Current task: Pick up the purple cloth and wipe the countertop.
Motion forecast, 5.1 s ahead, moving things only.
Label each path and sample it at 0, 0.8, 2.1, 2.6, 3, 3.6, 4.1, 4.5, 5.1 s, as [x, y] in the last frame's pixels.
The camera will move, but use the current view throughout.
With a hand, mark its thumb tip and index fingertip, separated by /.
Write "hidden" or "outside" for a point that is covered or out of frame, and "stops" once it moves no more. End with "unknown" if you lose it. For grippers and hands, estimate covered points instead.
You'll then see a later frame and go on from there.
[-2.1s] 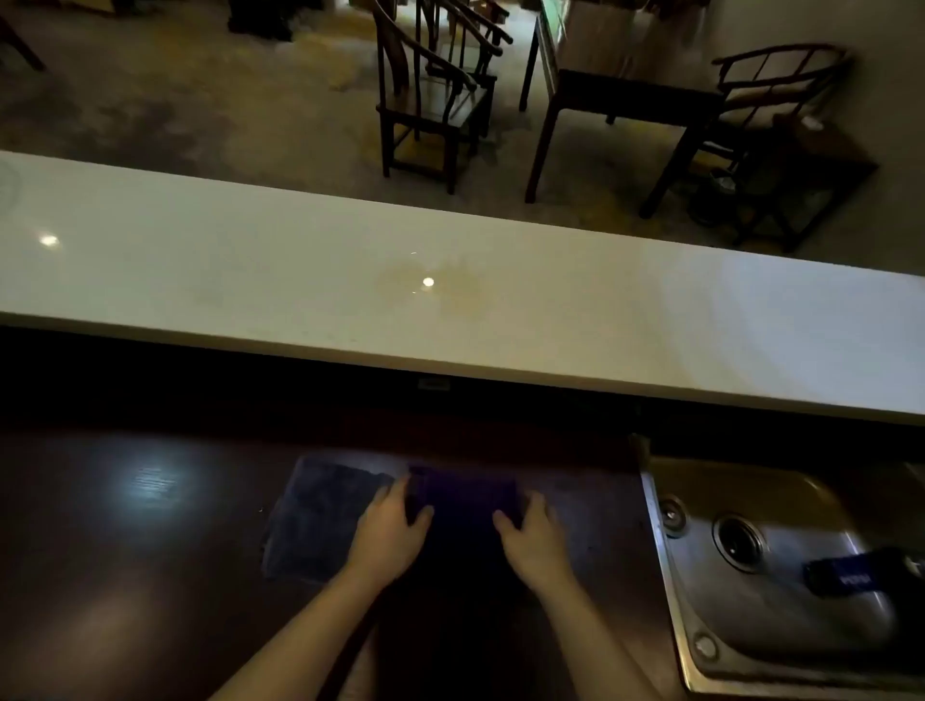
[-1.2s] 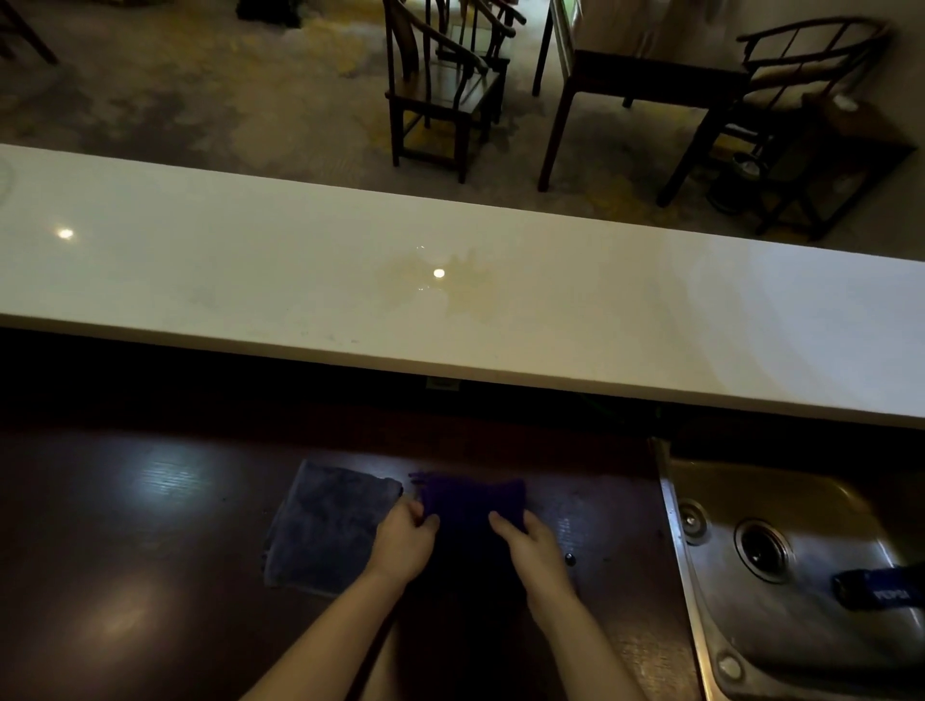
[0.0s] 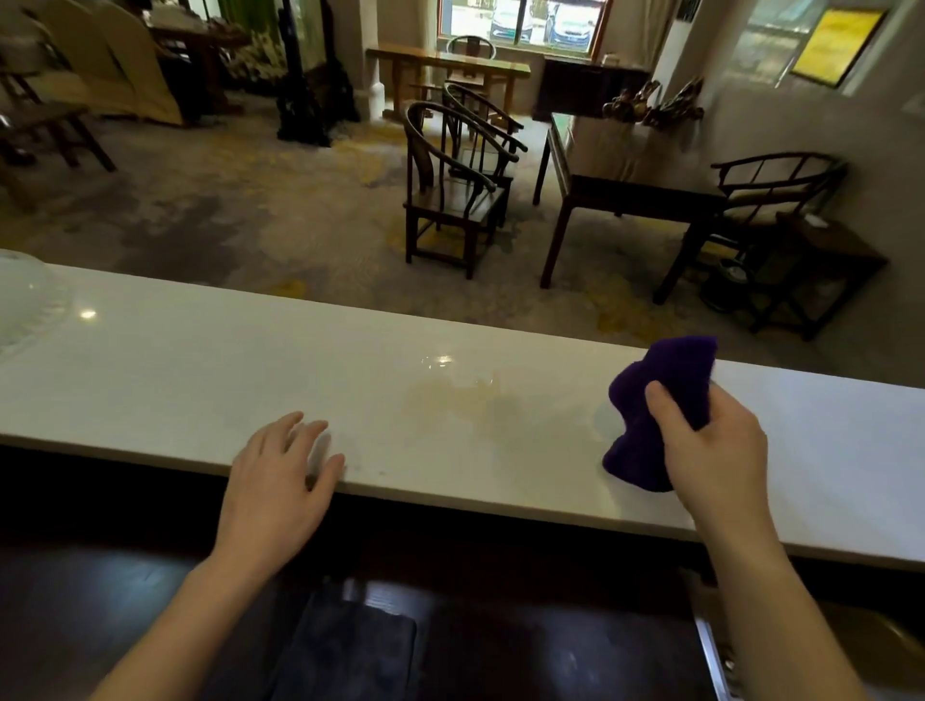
purple cloth: [658, 412] [447, 419] [544, 383] [379, 365] [342, 399] [529, 432] [554, 394] [384, 383] [486, 427]
left hand: [336, 461]/[320, 437] [337, 470]/[320, 433] [337, 471]/[316, 436] [330, 477]/[308, 441] [321, 481]/[275, 437] [341, 482]/[306, 448] [342, 481]/[304, 446] [344, 480]/[283, 429] [343, 479]/[275, 428]
right hand: [649, 385]/[649, 380] [399, 426]/[408, 402] [504, 386]/[513, 357] [336, 381]/[337, 354] [312, 441]/[293, 411] [514, 470]/[493, 425] [506, 395]/[516, 365] [341, 408]/[338, 374] [463, 460]/[446, 412]

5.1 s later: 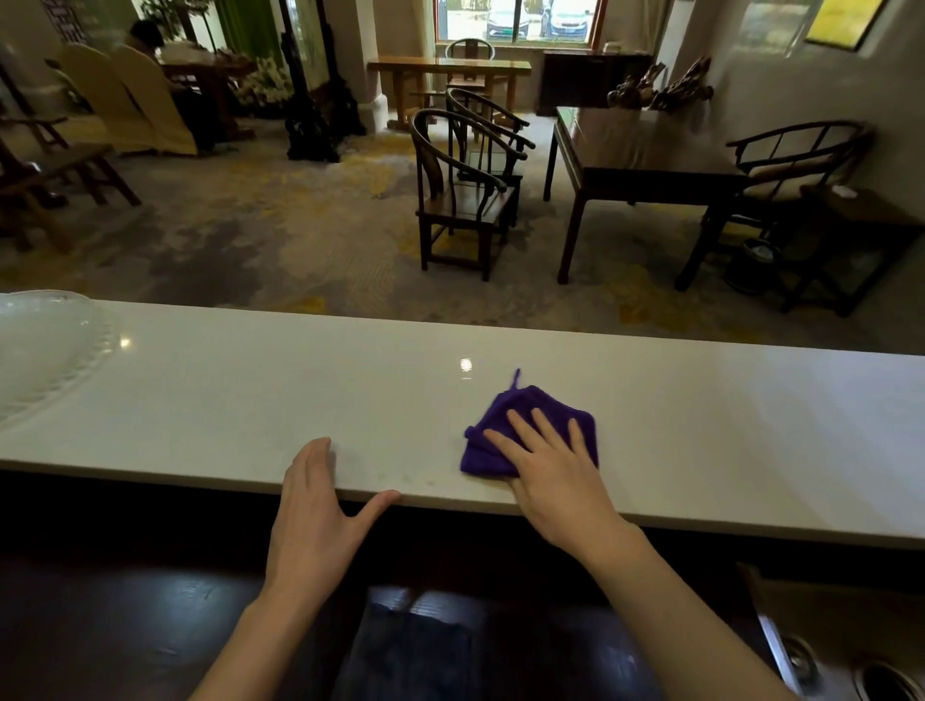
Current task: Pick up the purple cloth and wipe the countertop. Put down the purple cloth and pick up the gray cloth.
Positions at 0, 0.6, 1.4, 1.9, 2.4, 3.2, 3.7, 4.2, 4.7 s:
purple cloth: [530, 431] [591, 433] [630, 666] outside outside outside stops
gray cloth: [409, 658] [409, 658] [409, 658] [409, 658] [409, 658] [412, 684] [413, 692] [440, 653] [635, 467]
left hand: [394, 492]/[322, 445] [427, 478]/[395, 431] [540, 558]/[549, 547] [545, 679]/[538, 653] outside/[530, 648] [377, 684]/[340, 673] [381, 674]/[375, 687] [400, 628]/[408, 601] [381, 485]/[366, 452]
right hand: [509, 466]/[488, 418] [597, 398]/[579, 385] [657, 557]/[624, 570] [623, 686]/[600, 672] outside/[600, 693] [426, 664]/[471, 644] [420, 669]/[424, 668] [458, 625]/[437, 616] [684, 438]/[656, 426]

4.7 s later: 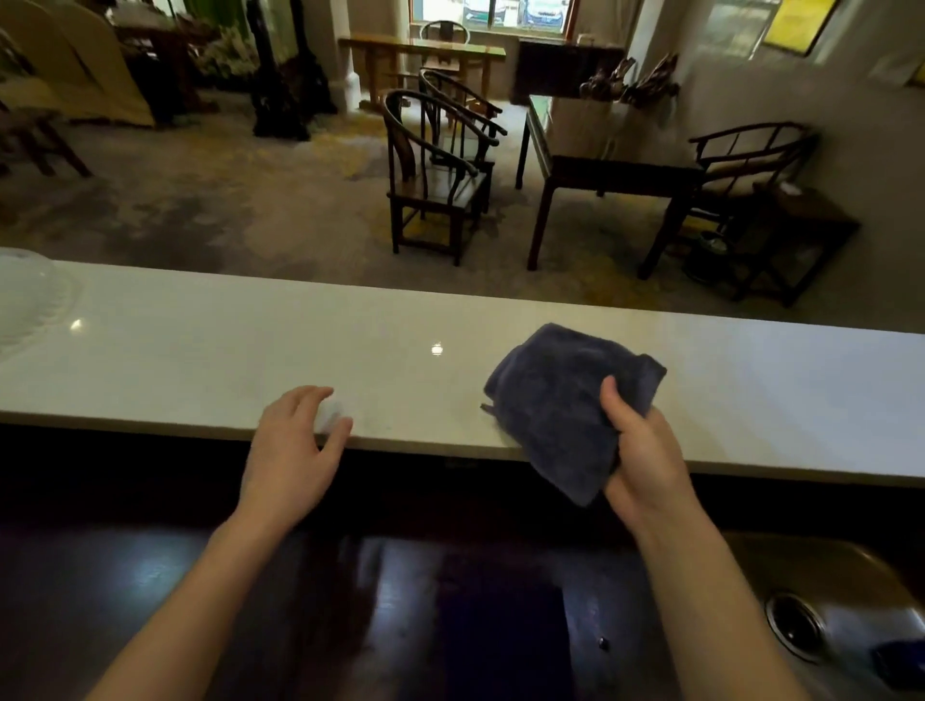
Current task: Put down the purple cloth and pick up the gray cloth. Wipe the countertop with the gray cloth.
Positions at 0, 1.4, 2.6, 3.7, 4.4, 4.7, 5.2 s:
gray cloth: [571, 409] [361, 398] [505, 332] [363, 384] [540, 367] [592, 382] [381, 392]
left hand: [343, 426]/[329, 398] [304, 461]/[278, 417] [314, 459]/[293, 425] [318, 445]/[296, 420] stops
right hand: [604, 373]/[583, 365] [303, 429]/[300, 386] [479, 333]/[470, 306] [315, 403]/[312, 374] [512, 379]/[507, 350] [552, 387]/[562, 361] [337, 420]/[341, 376]

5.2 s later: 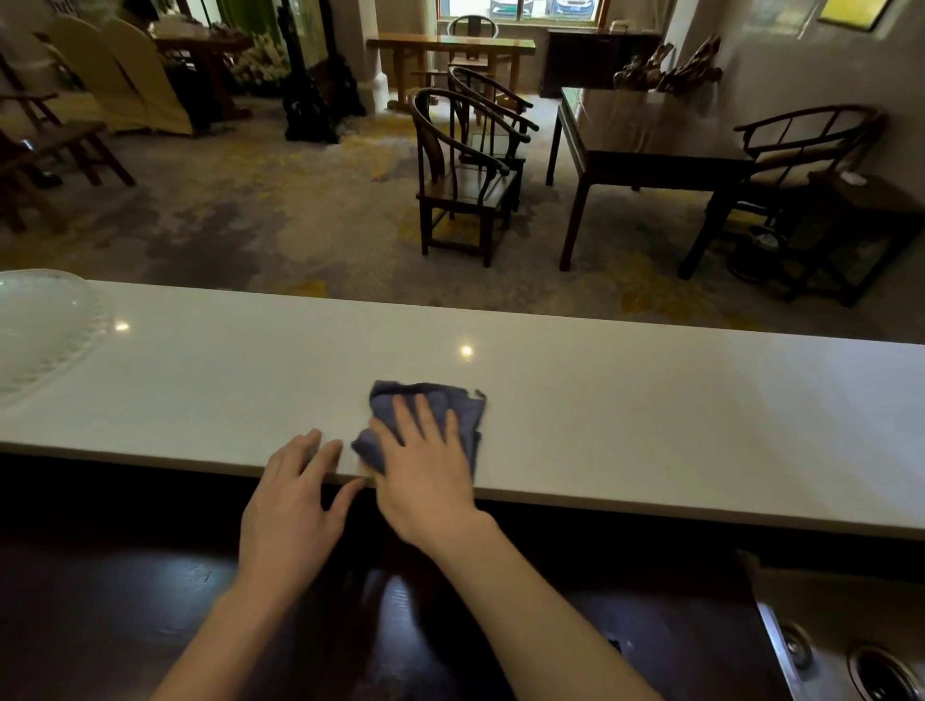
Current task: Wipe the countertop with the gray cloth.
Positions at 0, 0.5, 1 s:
gray cloth: [422, 429] [404, 443] [457, 517]
left hand: [355, 492]/[334, 454] [351, 493]/[334, 437] [421, 474]/[428, 457]
right hand: [374, 459]/[377, 409] [418, 401]/[382, 406] [504, 438]/[458, 450]

